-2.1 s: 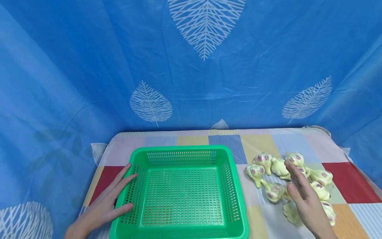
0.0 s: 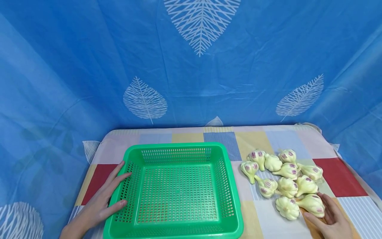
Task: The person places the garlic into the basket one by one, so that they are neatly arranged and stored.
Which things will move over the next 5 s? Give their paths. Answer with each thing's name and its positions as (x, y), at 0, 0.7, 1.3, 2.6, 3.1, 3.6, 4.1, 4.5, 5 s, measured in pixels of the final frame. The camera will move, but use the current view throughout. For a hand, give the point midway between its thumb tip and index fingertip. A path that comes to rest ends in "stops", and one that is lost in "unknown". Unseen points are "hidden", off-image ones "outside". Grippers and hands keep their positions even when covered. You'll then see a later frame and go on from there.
garlic bulb with purple streaks: (313, 205) (316, 204) (318, 204) (245, 163) (217, 158) (191, 158) (169, 164) (157, 173) (150, 174)

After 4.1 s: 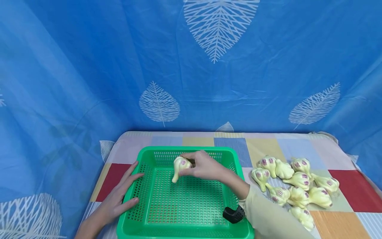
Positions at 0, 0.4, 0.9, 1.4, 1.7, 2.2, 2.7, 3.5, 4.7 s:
garlic bulb with purple streaks: (181, 166) (169, 174) (162, 174) (156, 173) stops
right hand: (177, 167) (166, 176) (160, 175) (158, 172) (158, 173) (166, 177) (176, 174) (223, 172) (315, 210)

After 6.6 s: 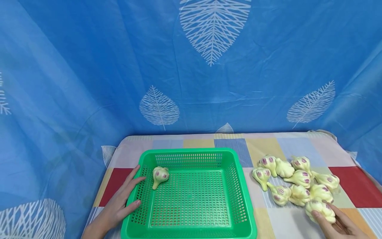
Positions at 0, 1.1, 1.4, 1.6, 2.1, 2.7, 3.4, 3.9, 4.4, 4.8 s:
garlic bulb with purple streaks: (320, 211) (264, 179) (250, 176) (239, 174) (210, 168) (186, 172) (172, 175) (171, 179) (170, 179) (173, 181)
right hand: (329, 206) (267, 178) (251, 175) (239, 173) (208, 167) (182, 173) (169, 178) (169, 183) (168, 178) (178, 168)

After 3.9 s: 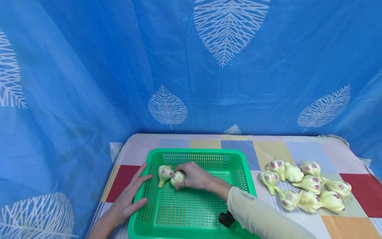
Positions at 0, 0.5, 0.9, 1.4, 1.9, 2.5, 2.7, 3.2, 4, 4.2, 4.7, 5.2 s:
garlic bulb with purple streaks: (332, 201) (332, 201) (332, 201) (332, 201) (332, 201) (332, 201) (332, 201) (332, 201) (333, 202) (333, 202) (340, 205) (338, 193)
right hand: (175, 183) (174, 177) (185, 168) (216, 170) (253, 178) (314, 203) (334, 205) (350, 215) (340, 200) (341, 201) (350, 202) (346, 192)

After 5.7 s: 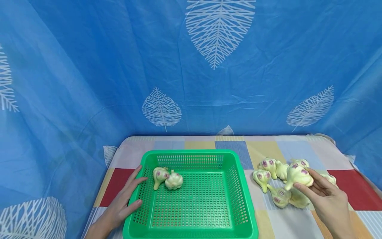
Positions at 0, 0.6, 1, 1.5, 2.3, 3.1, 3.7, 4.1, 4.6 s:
garlic bulb with purple streaks: (298, 176) (253, 164) (229, 160) (201, 165) (185, 176) stops
right hand: (305, 175) (257, 164) (230, 160) (200, 166) (185, 181) (189, 177) (203, 167) (223, 164) (251, 171)

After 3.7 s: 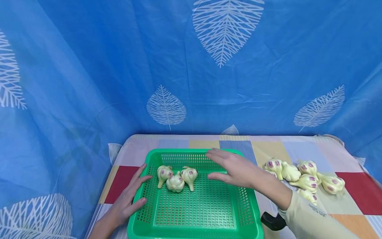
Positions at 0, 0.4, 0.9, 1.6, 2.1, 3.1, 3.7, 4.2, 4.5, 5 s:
garlic bulb with purple streaks: (308, 198) (308, 198) (308, 198) (308, 198) (308, 198) (307, 197) (317, 199) (308, 192) (293, 186) (256, 174)
right hand: (208, 166) (228, 164) (257, 172) (302, 201) (321, 207) (313, 194) (323, 198) (313, 188) (294, 182) (255, 173)

